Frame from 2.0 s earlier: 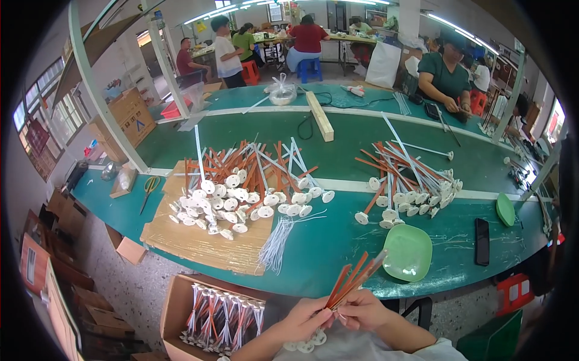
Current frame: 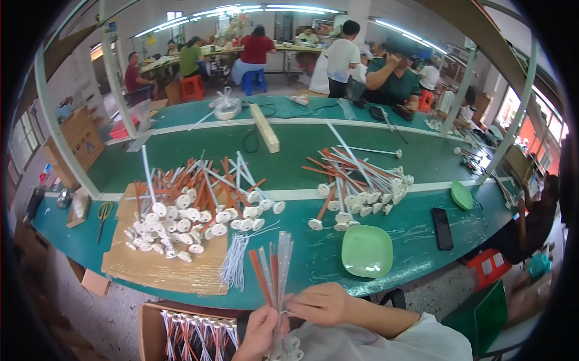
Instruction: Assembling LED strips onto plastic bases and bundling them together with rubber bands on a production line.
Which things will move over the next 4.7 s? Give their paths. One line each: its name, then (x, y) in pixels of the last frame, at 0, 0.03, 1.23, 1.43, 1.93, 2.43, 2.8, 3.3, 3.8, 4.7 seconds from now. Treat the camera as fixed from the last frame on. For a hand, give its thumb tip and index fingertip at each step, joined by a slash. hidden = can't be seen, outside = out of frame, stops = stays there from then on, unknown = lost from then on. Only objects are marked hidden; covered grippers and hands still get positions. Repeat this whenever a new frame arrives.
bundle of orange and white LED strips with round bases: (277, 301) (277, 301) (143, 356) outside outside outside outside outside outside outside
left hand: (274, 310)/(287, 296) (273, 311)/(287, 297) (131, 354)/(134, 348) (161, 359)/(168, 358) (212, 357)/(213, 359) (246, 358)/(244, 360) (245, 357)/(241, 359) outside (185, 340)/(181, 338) (211, 246)/(210, 252)
right hand: (302, 312)/(293, 306) (301, 312)/(292, 306) (156, 299)/(161, 296) (161, 297)/(164, 293) (161, 294)/(164, 291) (161, 294)/(164, 292) (161, 294)/(163, 291) (160, 295)/(162, 292) (176, 356)/(175, 352) (261, 160)/(267, 164)

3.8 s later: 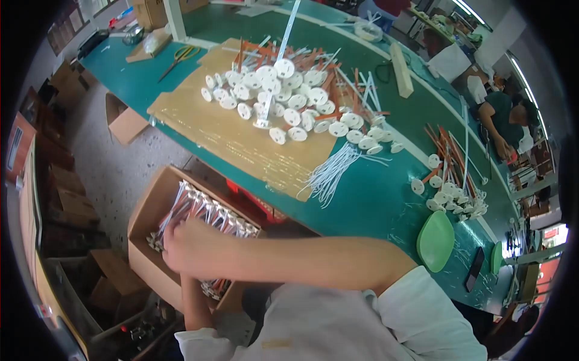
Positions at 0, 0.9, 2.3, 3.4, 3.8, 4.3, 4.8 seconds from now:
bundle of orange and white LED strips with round bases: (222, 276) (208, 278) hidden hidden hidden hidden hidden
bundle of orange and white LED strips with round bases: hidden hidden (369, 112) (350, 102) (383, 102) (429, 114) (416, 160)
left hand: (192, 232)/(188, 228) (307, 141)/(296, 148) (301, 167)/(295, 144) (298, 161)/(291, 145) (293, 157)/(287, 149) (405, 151)/(392, 123) (408, 180)/(405, 180)
right hand: (183, 257)/(184, 250) (375, 91)/(375, 98) (378, 112)/(378, 116) (345, 104)/(352, 104) (378, 99)/(382, 98) (425, 115)/(429, 109) (420, 168)/(422, 145)

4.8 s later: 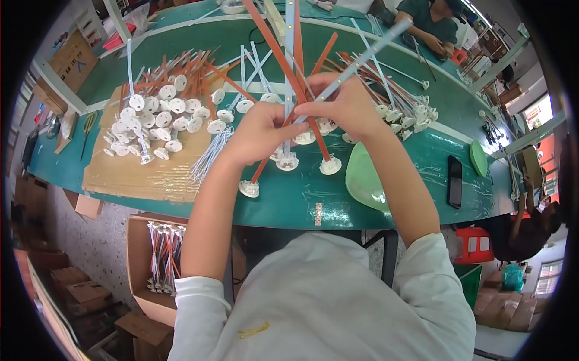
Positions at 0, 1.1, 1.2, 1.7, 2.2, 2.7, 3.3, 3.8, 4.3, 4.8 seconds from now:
bundle of orange and white LED strips with round bases: (299, 104) (351, 111) (352, 112) (307, 91) (282, 82) (290, 76) (280, 71) (300, 93) (311, 114) (293, 129)
left hand: (302, 129)/(301, 129) (276, 85)/(252, 82) (282, 86)/(258, 81) (234, 80)/(223, 78) (244, 112)/(238, 110) (238, 113)/(238, 113) (280, 61)/(266, 39) (333, 85)/(316, 70) (340, 69)/(338, 67) (320, 52)/(321, 48)
right hand: (302, 111)/(298, 85) (322, 101)/(333, 105) (322, 104)/(333, 107) (273, 84)/(283, 84) (269, 90)/(274, 83) (279, 91)/(288, 82) (271, 92)/(282, 81) (282, 109)/(287, 69) (288, 5)/outside (237, 15)/outside

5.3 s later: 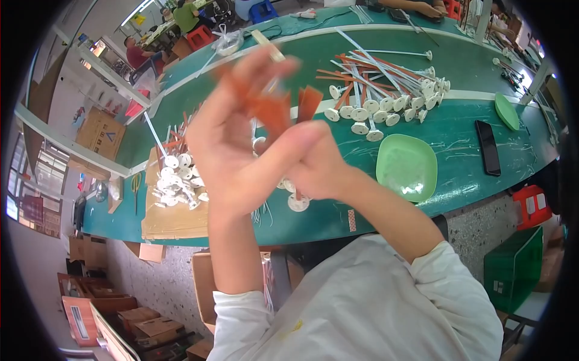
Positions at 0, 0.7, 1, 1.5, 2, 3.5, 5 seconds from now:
bundle of orange and white LED strips with round bases: (285, 135) (303, 147) (282, 150) (301, 162) (300, 161) (272, 156) (215, 238)
left hand: (296, 117)/(258, 63) (314, 148)/(326, 145) (282, 137)/(300, 144) (298, 144)/(317, 150) (296, 144)/(315, 146) (278, 154)/(295, 155) (217, 245)/(235, 246)
right hand: (264, 149)/(267, 134) (267, 124)/(280, 119) (334, 183)/(321, 157) (341, 188)/(332, 183) (335, 199)/(340, 184) (332, 173)/(331, 173) (286, 139)/(283, 136)

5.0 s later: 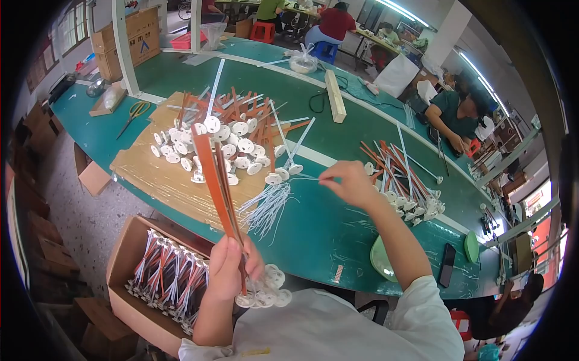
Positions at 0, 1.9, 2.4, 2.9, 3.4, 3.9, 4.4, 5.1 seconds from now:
bundle of orange and white LED strips with round bases: (233, 230) (342, 284) (332, 273) (330, 257) (336, 266) (332, 259) (336, 269) (348, 274)
white twist tie: (309, 178) (344, 294) (335, 278) (354, 271) (341, 282) (337, 266) (350, 281) (344, 285)
left hand: (233, 239)/(249, 249) (341, 289)/(346, 270) (321, 271)/(333, 273) (314, 258)/(317, 262) (326, 269)/(331, 278) (325, 260)/(329, 272) (324, 263)/(328, 270) (344, 277)/(346, 288)
right hand: (324, 182)/(324, 179) (354, 295)/(354, 291) (344, 279)/(343, 272) (352, 286)/(362, 276) (350, 287)/(348, 286) (346, 274)/(348, 271) (353, 284)/(363, 278) (351, 294)/(358, 288)

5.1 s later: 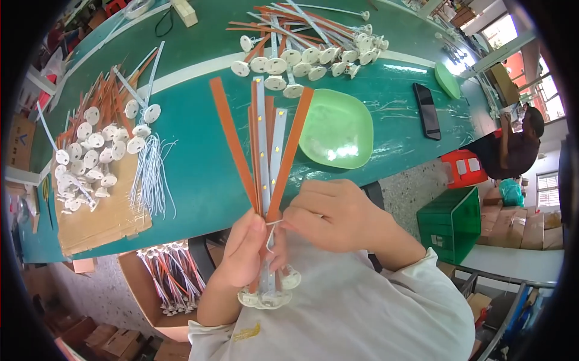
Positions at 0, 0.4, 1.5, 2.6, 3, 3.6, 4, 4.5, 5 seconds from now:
bundle of orange and white LED strips with round bases: (269, 206) (242, 219) (242, 221) (251, 216) (260, 218) (245, 216) (231, 225) (196, 286) (174, 307)
white twist tie: (273, 223) (250, 227) (250, 232) (256, 224) (266, 226) (254, 226) hidden hidden hidden
left hand: (256, 221)/(281, 224) (228, 217)/(240, 204) (247, 225)/(248, 218) (252, 218)/(254, 212) (262, 227)/(260, 215) (249, 226)/(244, 209) (233, 229)/(226, 210) (195, 299)/(224, 291) (172, 301)/(173, 301)
right hand: (294, 226)/(294, 218) (273, 241)/(278, 228) (256, 233)/(259, 235) (272, 233)/(270, 224) (271, 230)/(266, 229) (254, 228)/(252, 223) (252, 230)/(244, 229) (220, 246)/(204, 219) (152, 239)/(137, 236)

